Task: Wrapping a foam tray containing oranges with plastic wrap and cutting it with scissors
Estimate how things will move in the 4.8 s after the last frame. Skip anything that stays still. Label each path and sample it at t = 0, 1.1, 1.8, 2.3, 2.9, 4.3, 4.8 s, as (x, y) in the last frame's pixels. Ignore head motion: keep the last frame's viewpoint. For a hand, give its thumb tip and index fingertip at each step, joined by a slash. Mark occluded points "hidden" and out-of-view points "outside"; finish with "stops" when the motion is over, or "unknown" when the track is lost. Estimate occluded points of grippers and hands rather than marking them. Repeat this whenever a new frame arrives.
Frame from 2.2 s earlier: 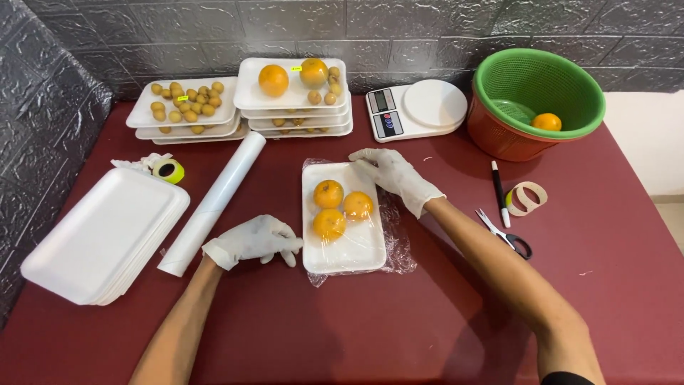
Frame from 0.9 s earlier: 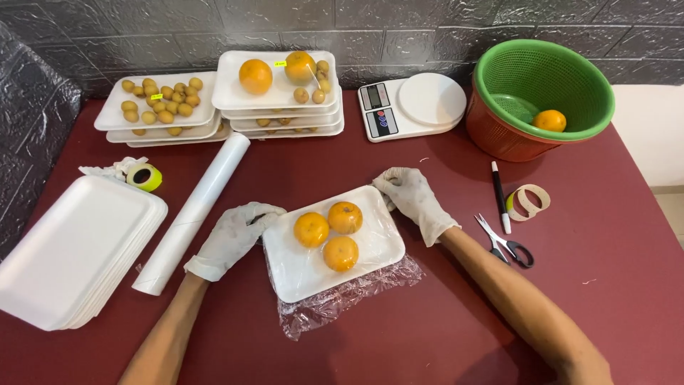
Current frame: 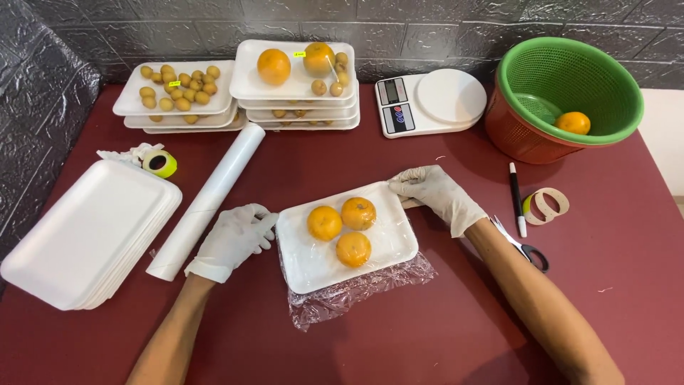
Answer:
plastic-wrapped foam tray with three oranges: (346, 236) (347, 238) (345, 238) (347, 238) (344, 222) (343, 221) (337, 214)
left hand: (277, 212)/(275, 221) (293, 207)/(298, 204) (260, 197)/(260, 205) (290, 214)/(281, 225) (289, 189)/(294, 207) (280, 181)/(311, 189) (267, 179)/(306, 183)
right hand: (382, 188)/(387, 184) (399, 188)/(396, 180) (394, 191)/(390, 179) (391, 192)/(384, 182) (391, 177)/(385, 177) (384, 158)/(379, 191) (397, 149)/(368, 170)

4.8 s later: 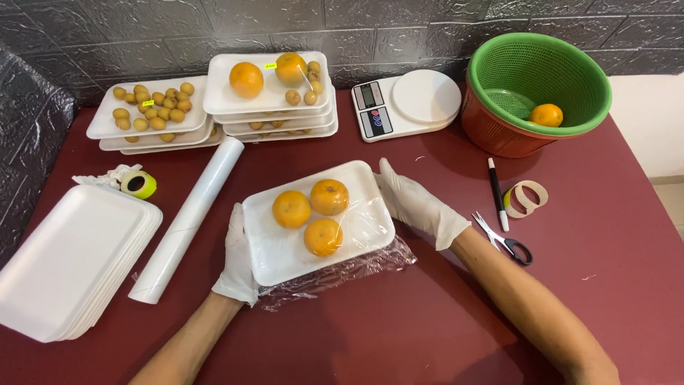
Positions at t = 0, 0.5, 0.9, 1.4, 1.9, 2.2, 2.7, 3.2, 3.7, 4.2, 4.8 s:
plastic-wrapped foam tray with three oranges: (318, 222) (313, 218) (315, 219) (316, 217) (311, 213) (314, 213) (324, 222) (323, 219) (298, 200) (304, 205) (303, 206)
right hand: (373, 153)/(348, 176) (364, 174)/(363, 180) (365, 175)/(361, 171) (364, 176)/(363, 171) (373, 170)/(347, 171) (378, 170)/(361, 172) (408, 154)/(383, 151) (378, 150)/(358, 158) (364, 176)/(359, 185) (357, 185)/(358, 185) (357, 192)/(359, 180)

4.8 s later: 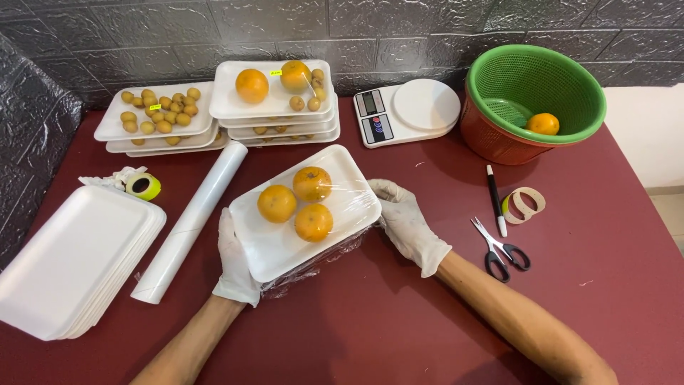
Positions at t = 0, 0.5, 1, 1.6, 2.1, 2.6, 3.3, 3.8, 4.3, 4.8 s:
plastic-wrapped foam tray with three oranges: (305, 214) (297, 210) (304, 216) (309, 220) (308, 215) (290, 204) (298, 207) (297, 207) (299, 212) (303, 209)
right hand: (357, 201)/(360, 189) (368, 201)/(347, 185) (380, 184)/(359, 182) (376, 178)/(352, 186) (374, 172)/(339, 190) (357, 199)/(360, 189) (357, 196)/(356, 191) (364, 191)/(355, 192) (363, 186)/(354, 201) (369, 182)/(348, 184)

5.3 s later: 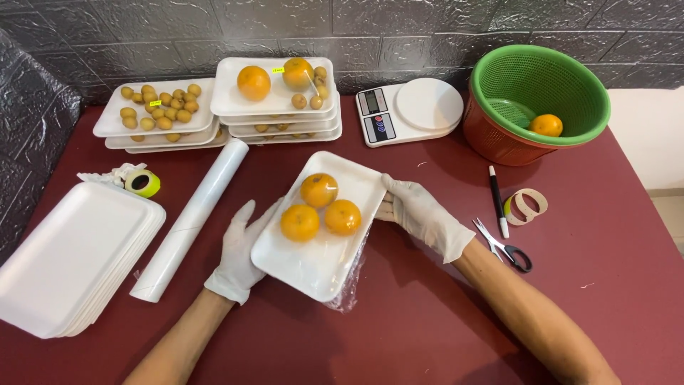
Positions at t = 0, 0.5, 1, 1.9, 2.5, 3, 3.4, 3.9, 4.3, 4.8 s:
plastic-wrapped foam tray with three oranges: (320, 225) (325, 232) (309, 210) (314, 215) (313, 215) (322, 220) (326, 222) (329, 222) (327, 224) (294, 201)
left hand: (257, 199)/(294, 190) (272, 223)/(292, 223) (260, 210)/(277, 216) (271, 205)/(290, 211) (264, 216)/(279, 216) (277, 218)/(296, 215) (279, 219)/(298, 218) (279, 226)/(296, 223) (275, 225)/(291, 225) (252, 205)/(272, 197)
right hand: (383, 175)/(362, 184) (377, 173)/(353, 181) (346, 203)/(338, 201) (349, 207)/(350, 200) (346, 200)/(331, 199) (358, 184)/(338, 196) (361, 187)/(336, 196) (366, 181)/(334, 190) (362, 178)/(332, 184) (347, 204)/(339, 207)

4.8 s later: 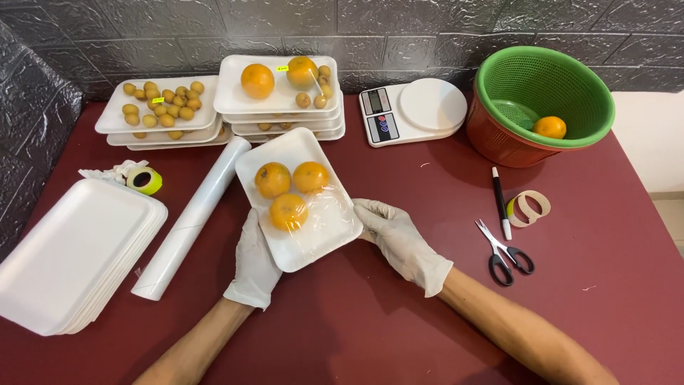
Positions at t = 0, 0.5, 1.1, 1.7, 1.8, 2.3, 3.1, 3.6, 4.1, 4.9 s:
plastic-wrapped foam tray with three oranges: (298, 200) (301, 201) (301, 202) (293, 199) (292, 199) (286, 194) (289, 194) (286, 194) (291, 195) (298, 193)
left hand: (256, 203)/(276, 196) (255, 209)/(274, 199) (253, 211)/(275, 198) (246, 210)/(270, 195) (244, 214)/(267, 199) (240, 212)/(260, 197) (243, 210)/(261, 194) (243, 207)/(262, 188) (249, 212)/(269, 190) (257, 212)/(282, 192)
right hand: (352, 204)/(343, 207) (357, 209)/(352, 217) (351, 208)/(340, 206) (360, 203)/(333, 212) (359, 206)/(337, 218) (348, 214)/(339, 199) (352, 216)/(350, 213) (351, 214)/(341, 210) (356, 201)/(335, 210) (366, 194)/(342, 204)

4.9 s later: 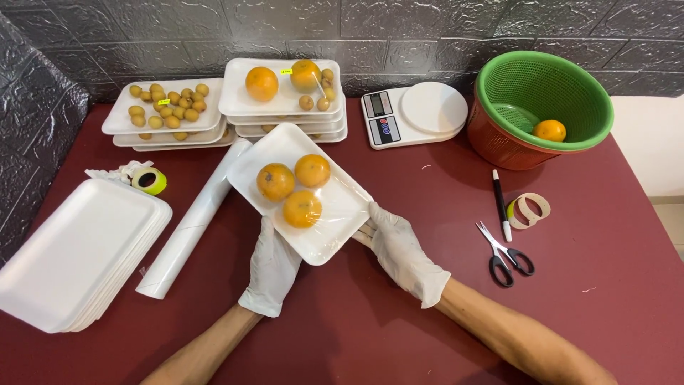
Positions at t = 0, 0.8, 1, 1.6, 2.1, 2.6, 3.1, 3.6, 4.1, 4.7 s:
plastic-wrapped foam tray with three oranges: (300, 194) (316, 201) (319, 202) (319, 201) (297, 184) (298, 185) (298, 184) (301, 185) (295, 183) (303, 185)
left hand: (260, 212)/(284, 192) (242, 195)/(280, 184) (243, 198)/(283, 186) (240, 199)/(282, 183) (221, 198)/(258, 177) (222, 200)/(257, 179) (226, 202)/(257, 183) (225, 203)/(259, 182) (222, 206)/(254, 182) (232, 206)/(261, 183)
right hand: (367, 195)/(344, 204) (382, 173)/(358, 182) (382, 171)/(361, 178) (386, 167)/(363, 166) (359, 197)/(353, 206) (360, 203)/(360, 211) (369, 204)/(369, 214) (362, 202)/(360, 200) (372, 192)/(352, 198) (366, 197)/(350, 201)

